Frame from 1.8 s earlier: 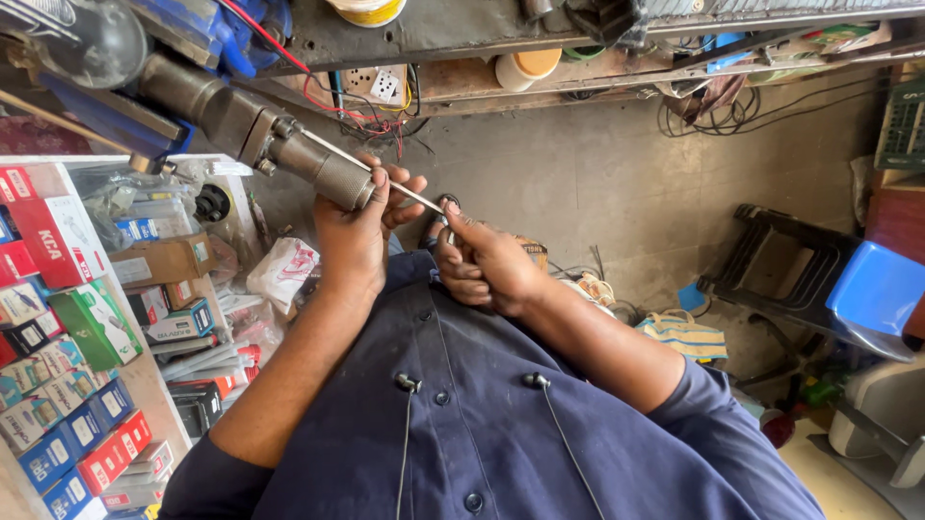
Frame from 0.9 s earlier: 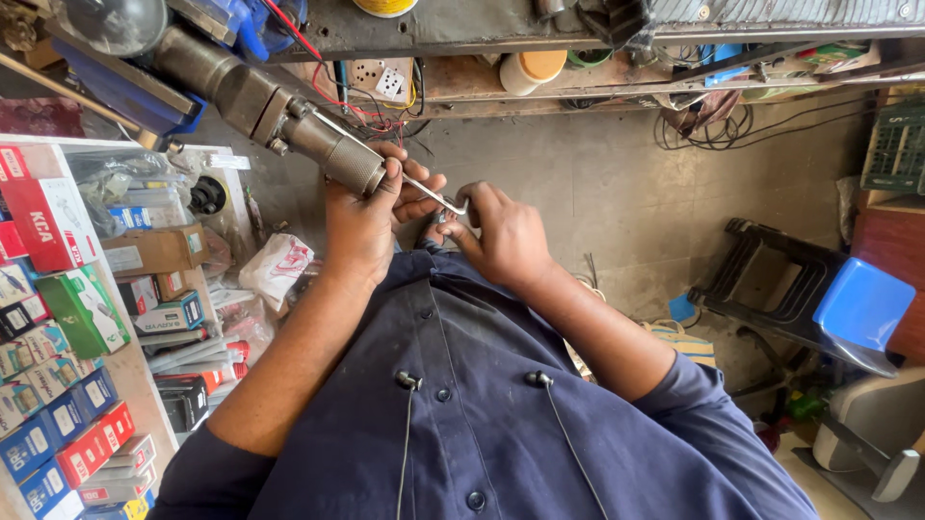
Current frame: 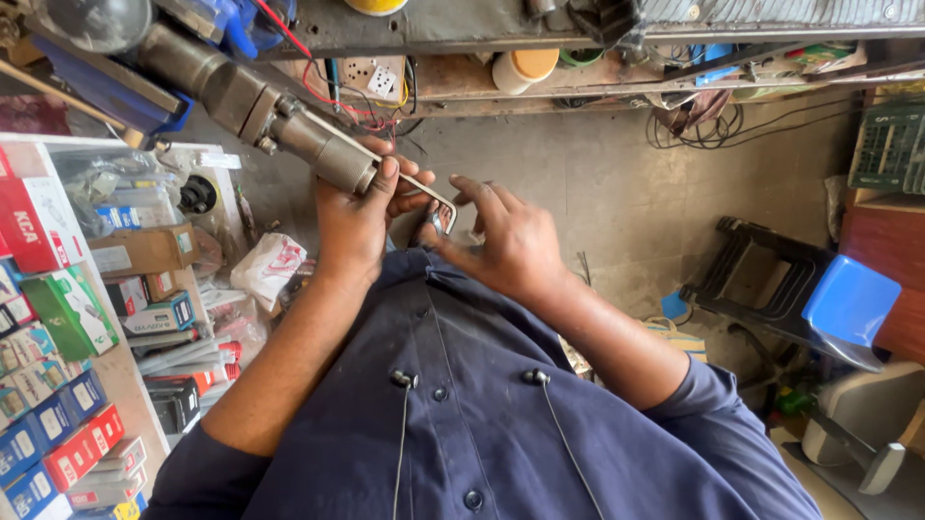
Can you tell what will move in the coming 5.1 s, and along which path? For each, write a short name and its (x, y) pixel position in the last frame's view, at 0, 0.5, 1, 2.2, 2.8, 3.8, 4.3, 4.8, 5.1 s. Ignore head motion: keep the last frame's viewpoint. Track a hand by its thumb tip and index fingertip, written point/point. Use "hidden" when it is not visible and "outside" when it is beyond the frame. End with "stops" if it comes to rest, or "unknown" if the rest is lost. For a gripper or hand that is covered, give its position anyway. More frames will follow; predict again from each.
long silver L-shaped hex key: (384, 162) (381, 159) (393, 175) (382, 158) (379, 155) (393, 168) (371, 211) (352, 196) (355, 201)
left hand: (392, 163)/(387, 148) (393, 158)/(388, 145) (379, 187)/(391, 143) (337, 136)/(356, 130) (411, 174)/(401, 132) (444, 180)/(448, 176) (356, 202)/(374, 203) (335, 177)/(350, 198) (333, 176)/(344, 200)
right hand: (438, 239)/(456, 193) (442, 226)/(450, 193) (464, 195)/(438, 220) (435, 199)/(454, 183) (446, 187)/(446, 201) (466, 201)/(447, 239) (444, 274)/(456, 260) (421, 264)/(434, 255) (410, 262)/(422, 256)

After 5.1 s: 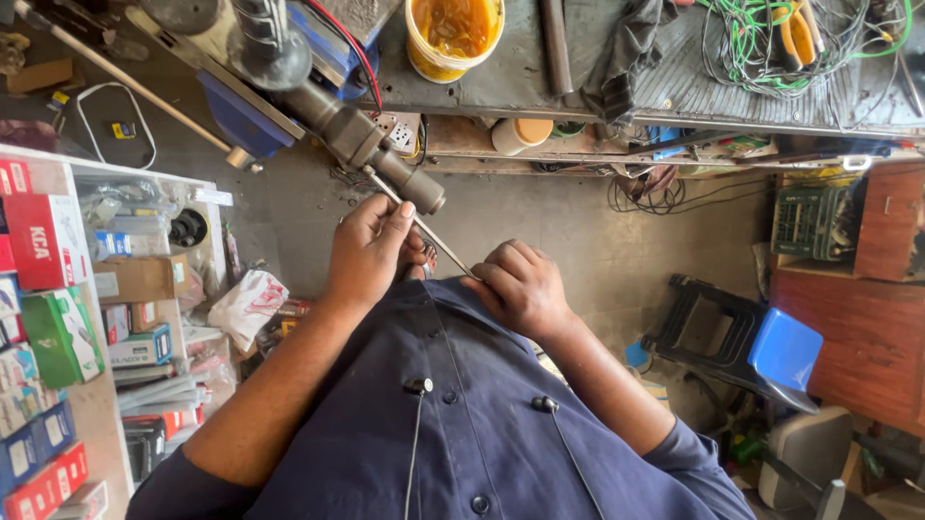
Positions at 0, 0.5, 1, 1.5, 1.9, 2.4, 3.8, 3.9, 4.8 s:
long silver L-shaped hex key: (423, 227) (438, 207) (427, 229) (432, 221) (432, 222) (432, 222) (420, 211) (416, 214) (415, 224)
left hand: (410, 205)/(411, 227) (451, 242)/(465, 228) (447, 229)/(472, 245) (450, 224)/(472, 245) (445, 219)/(464, 245) (443, 216)/(465, 240) (444, 228)/(467, 234) (444, 232)/(464, 236) (425, 221)/(443, 245)
right hand: (464, 280)/(477, 274) (504, 237)/(490, 254) (451, 304)/(473, 278) (491, 261)/(486, 270) (470, 273)/(489, 260) (465, 284)/(490, 271) (504, 231)/(482, 258) (487, 228)/(470, 273) (455, 281)/(442, 291)

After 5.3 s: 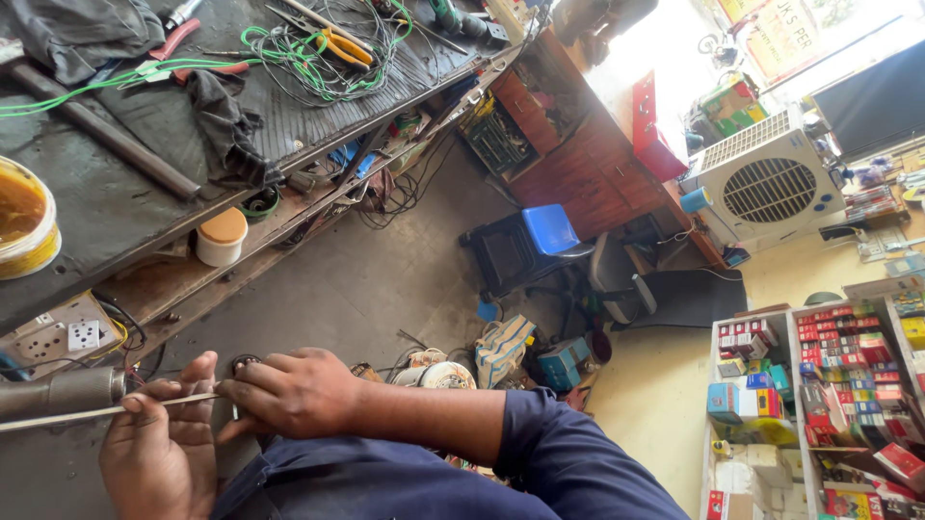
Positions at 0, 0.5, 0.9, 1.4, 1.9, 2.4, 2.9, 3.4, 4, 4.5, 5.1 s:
long silver L-shaped hex key: (113, 410) (128, 393) (132, 382) (124, 390) (129, 388) (159, 406) (153, 393) (152, 391) (135, 404) (145, 388) (122, 435)
left hand: (138, 392)/(173, 398) (160, 381)/(202, 366) (154, 371)/(203, 353) (155, 381)/(208, 355) (156, 380)/(186, 369) (167, 394)/(186, 394) (138, 378)/(151, 376) (172, 372)/(200, 364) (164, 385)/(193, 399) (141, 379)/(171, 368) (143, 468)/(151, 444)
right hand: (232, 435)/(227, 386) (220, 341)/(230, 383) (193, 386)/(205, 354) (213, 366)/(227, 402) (241, 361)/(253, 412) (241, 407)/(233, 440) (210, 392)/(212, 403) (218, 387)/(219, 385) (202, 383)/(218, 414) (212, 381)/(216, 418) (82, 375)/(64, 388)

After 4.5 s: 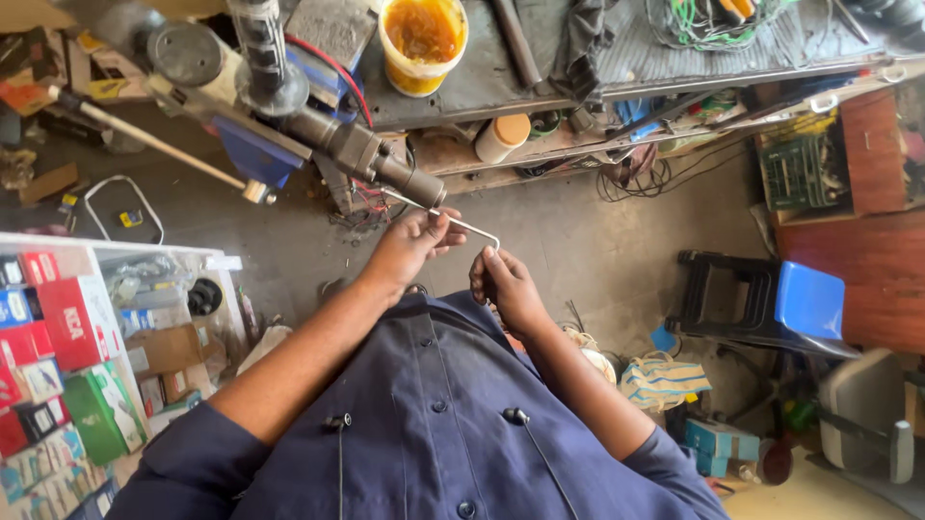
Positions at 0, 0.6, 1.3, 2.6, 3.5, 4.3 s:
long silver L-shaped hex key: (445, 218) (420, 241) (424, 253) (460, 187) (442, 179) (488, 207)
left hand: (449, 210)/(464, 215) (414, 272)/(423, 260) (393, 239)/(399, 236) (450, 178)/(483, 198) (500, 215)/(511, 193) (487, 201)/(476, 199)
right hand: (484, 240)/(471, 269) (430, 183)/(414, 187) (489, 276)/(484, 271) (509, 230)/(511, 216) (508, 236)/(506, 214) (515, 218)/(517, 232)

